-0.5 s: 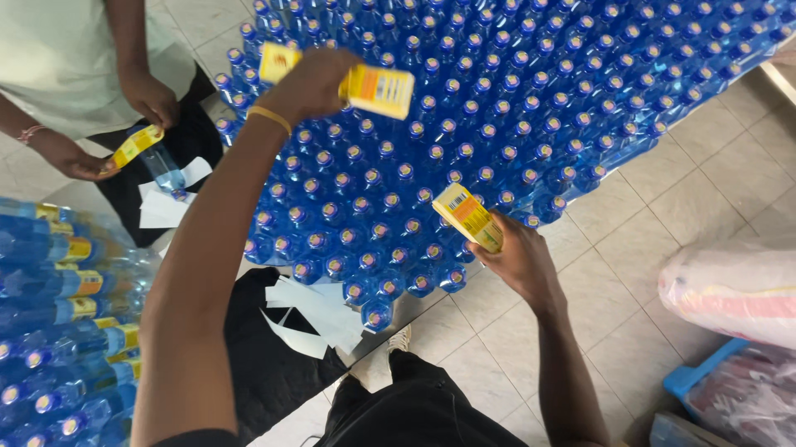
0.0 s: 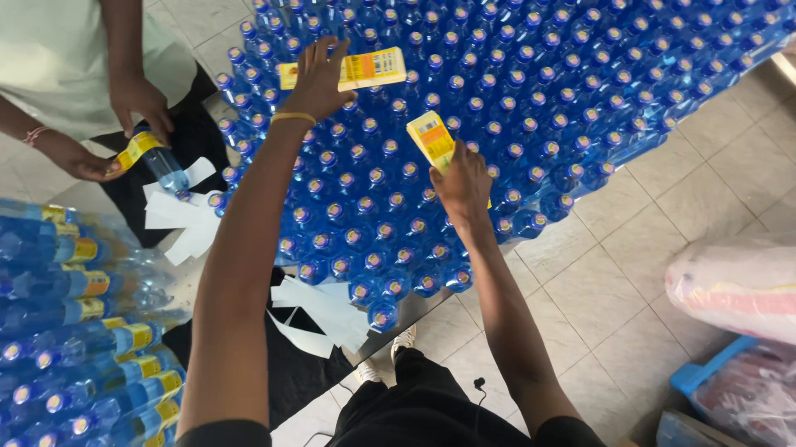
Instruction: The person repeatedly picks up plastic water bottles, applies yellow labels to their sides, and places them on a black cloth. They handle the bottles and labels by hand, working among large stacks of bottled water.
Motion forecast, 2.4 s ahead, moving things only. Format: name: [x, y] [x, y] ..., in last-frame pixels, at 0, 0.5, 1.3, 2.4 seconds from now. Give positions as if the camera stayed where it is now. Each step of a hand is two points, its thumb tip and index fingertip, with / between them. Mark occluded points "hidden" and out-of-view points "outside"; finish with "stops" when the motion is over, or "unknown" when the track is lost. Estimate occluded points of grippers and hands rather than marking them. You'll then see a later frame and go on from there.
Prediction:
stack of yellow labels: [343, 71] [332, 86] stops
stack of yellow labels: [443, 151] [439, 156] [456, 133] [469, 159]
left hand: [366, 100]/[357, 36] [303, 354]/[298, 324] [368, 344]/[364, 318] [470, 344]/[483, 337]
right hand: [433, 176]/[455, 152] [439, 174]/[461, 140] [462, 164]/[469, 115] [481, 367]/[493, 340]

